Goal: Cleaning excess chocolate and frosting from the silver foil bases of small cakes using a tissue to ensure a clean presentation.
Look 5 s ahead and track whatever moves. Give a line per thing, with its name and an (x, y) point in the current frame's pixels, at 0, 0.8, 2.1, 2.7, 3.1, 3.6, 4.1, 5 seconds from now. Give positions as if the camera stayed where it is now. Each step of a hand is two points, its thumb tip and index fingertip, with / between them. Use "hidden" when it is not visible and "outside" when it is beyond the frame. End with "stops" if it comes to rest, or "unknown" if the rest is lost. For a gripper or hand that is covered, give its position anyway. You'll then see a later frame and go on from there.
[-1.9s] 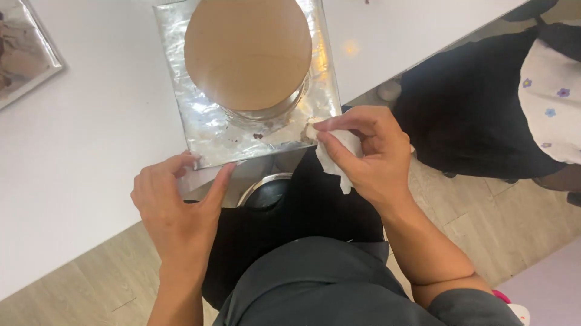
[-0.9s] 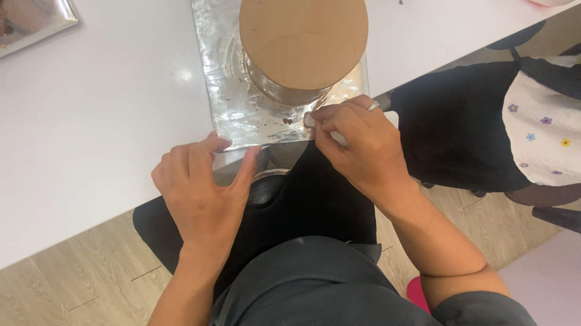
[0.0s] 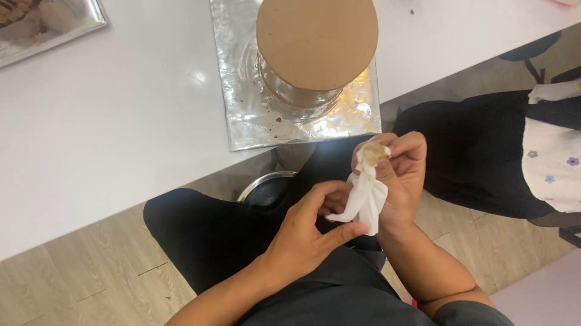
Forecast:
white tissue: (367, 188) (352, 183) (338, 183) (365, 110) (367, 110) (364, 110) (354, 117) (352, 125)
left hand: (364, 230)/(351, 189) (347, 187)/(346, 169) (342, 203)/(338, 193) (241, 142)/(239, 137) (258, 145)/(253, 142) (271, 149)/(265, 153) (274, 149)/(268, 153) (297, 152)/(292, 157)
right hand: (375, 158)/(389, 159) (377, 175)/(367, 166) (340, 200)/(335, 176) (358, 118)/(359, 110) (352, 107)/(383, 91) (344, 106)/(388, 81) (333, 115)/(374, 87) (335, 120)/(360, 110)

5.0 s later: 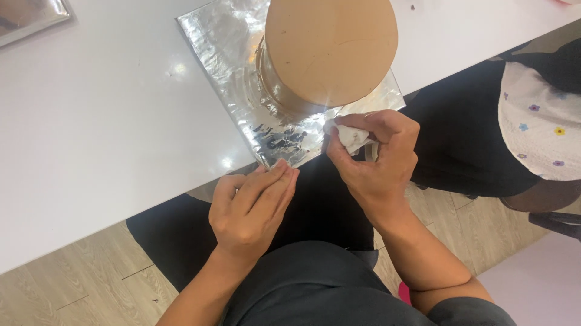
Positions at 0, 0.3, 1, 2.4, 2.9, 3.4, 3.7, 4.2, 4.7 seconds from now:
tan frosted cake on foil board: (309, 65) (308, 63) (302, 68) (281, 68) (273, 69) (281, 75) (281, 79) (288, 85) (219, 138)
white tissue: (349, 136) (348, 135) (346, 132) (333, 131) (335, 131) (355, 126) (342, 128) outside (345, 56)
left hand: (292, 166)/(287, 172) (303, 170)/(300, 173) (301, 171)/(292, 172) (272, 163)/(247, 158) (274, 175)/(253, 167) (316, 186)/(300, 193) (327, 182)/(310, 191) (330, 219)/(333, 197) (246, 214)/(271, 213)
right hand: (331, 130)/(357, 120) (328, 126)/(369, 118) (326, 126)/(362, 115) (317, 127)/(346, 112) (319, 128)/(355, 116) (338, 123)/(375, 111) (327, 131)/(358, 113) outside (350, 42)/(352, 20)

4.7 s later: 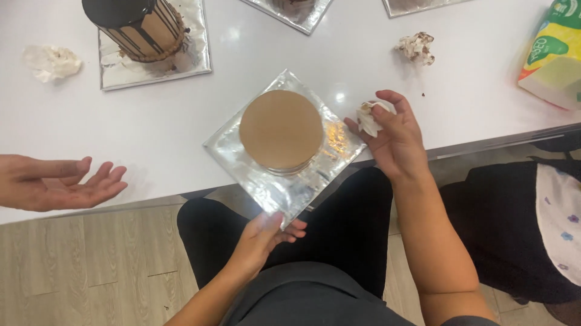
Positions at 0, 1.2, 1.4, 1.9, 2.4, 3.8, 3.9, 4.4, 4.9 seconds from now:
tan frosted cake on foil board: (282, 142) (220, 155) (202, 158) (120, 150) hidden hidden hidden hidden hidden
white tissue: (373, 117) (299, 151) (376, 110) (457, 74) (482, 77) (475, 101) (472, 113) (473, 156) (493, 104)
tan frosted cake on foil board: (422, 5) (422, 5) (422, 5) (422, 5) (422, 5) (409, 24) (411, 29) (389, 63) (386, 66)
left hand: (279, 213)/(297, 221) (202, 226)/(217, 233) (181, 238)/(207, 243) (298, 241)/(311, 241) (415, 67)/(422, 33) (361, 35)/(352, 5) (358, 39)/(352, 9) (321, 65)/(331, 38) (343, 96)/(338, 42)
right hand: (376, 108)/(382, 96) (289, 162)/(287, 123) (371, 108)/(373, 76) (473, 68)/(479, 54) (502, 68)/(505, 56) (474, 86)/(463, 61) (471, 102)/(461, 72) (470, 146)/(457, 100) (485, 95)/(471, 64)

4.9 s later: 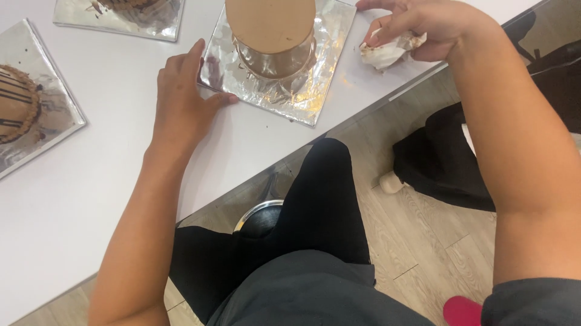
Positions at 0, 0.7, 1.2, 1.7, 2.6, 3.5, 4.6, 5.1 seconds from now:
white tissue: (389, 50) (296, 84) (276, 92) (276, 97) (284, 122) (290, 108) (285, 133) (304, 113)
tan frosted cake on foil board: (274, 43) (215, 104) (207, 110) (206, 109) (219, 108) (220, 108) (220, 107) (219, 102)
left hand: (234, 98)/(200, 42) (198, 169)/(135, 120) (209, 177)/(136, 146) (206, 176)/(138, 149) (210, 171)/(145, 143) (209, 170)/(144, 137) stops
right hand: (374, 45)/(355, 11) (282, 86)/(300, 31) (265, 98)/(264, 47) (267, 107)/(261, 54) (273, 131)/(272, 82) (281, 115)/(280, 66) (276, 139)/(285, 109) (300, 104)/(303, 93)

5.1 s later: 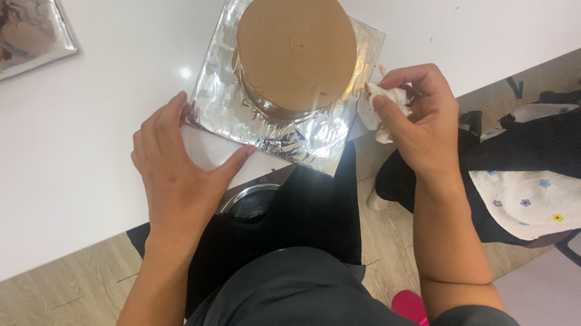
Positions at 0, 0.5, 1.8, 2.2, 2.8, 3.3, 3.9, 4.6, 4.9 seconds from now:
white tissue: (383, 107) (378, 82) (367, 105) (368, 114) (369, 127) (384, 125) (389, 126) (375, 100) (369, 105)
left hand: (252, 151)/(183, 98) (250, 151)/(181, 98) (253, 148)/(181, 97) (253, 150)/(182, 96) (252, 148)/(180, 95) (250, 153)/(178, 97) (273, 173)/(273, 165) (234, 153)/(184, 103) (234, 150)/(182, 99)
right hand: (380, 96)/(389, 85) (378, 73)/(384, 57) (345, 88)/(343, 79) (343, 98)/(338, 90) (343, 116)/(333, 112) (381, 114)/(371, 107) (378, 118)/(386, 80) (358, 101)/(383, 60) (365, 106)/(360, 87)

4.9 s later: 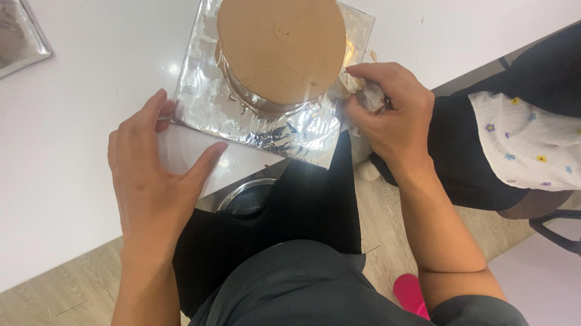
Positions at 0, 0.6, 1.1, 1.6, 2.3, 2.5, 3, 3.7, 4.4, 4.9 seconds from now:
white tissue: (361, 92) (351, 110) (350, 110) (323, 139) (365, 125) (362, 131) (378, 117) (374, 113) (365, 117) (359, 118)
tan frosted cake on foil board: (277, 65) (279, 64) (278, 64) (279, 61) (290, 55) (299, 55) (326, 52) (328, 53) (326, 55) (315, 61)
left hand: (223, 147)/(164, 96) (226, 142)/(159, 88) (226, 142)/(159, 88) (226, 142)/(159, 88) (242, 147)/(188, 108) (255, 146)/(204, 113) (310, 142)/(263, 110) (277, 138)/(269, 137) (335, 157)/(308, 158) (341, 165)/(309, 170)
right hand: (357, 94)/(351, 73) (348, 101)/(338, 97) (344, 109)/(341, 102) (323, 139)/(320, 124) (357, 127)/(357, 112) (355, 127)/(354, 118) (381, 116)/(372, 102) (379, 115)/(369, 103) (371, 117)/(359, 104) (364, 117)/(353, 106)

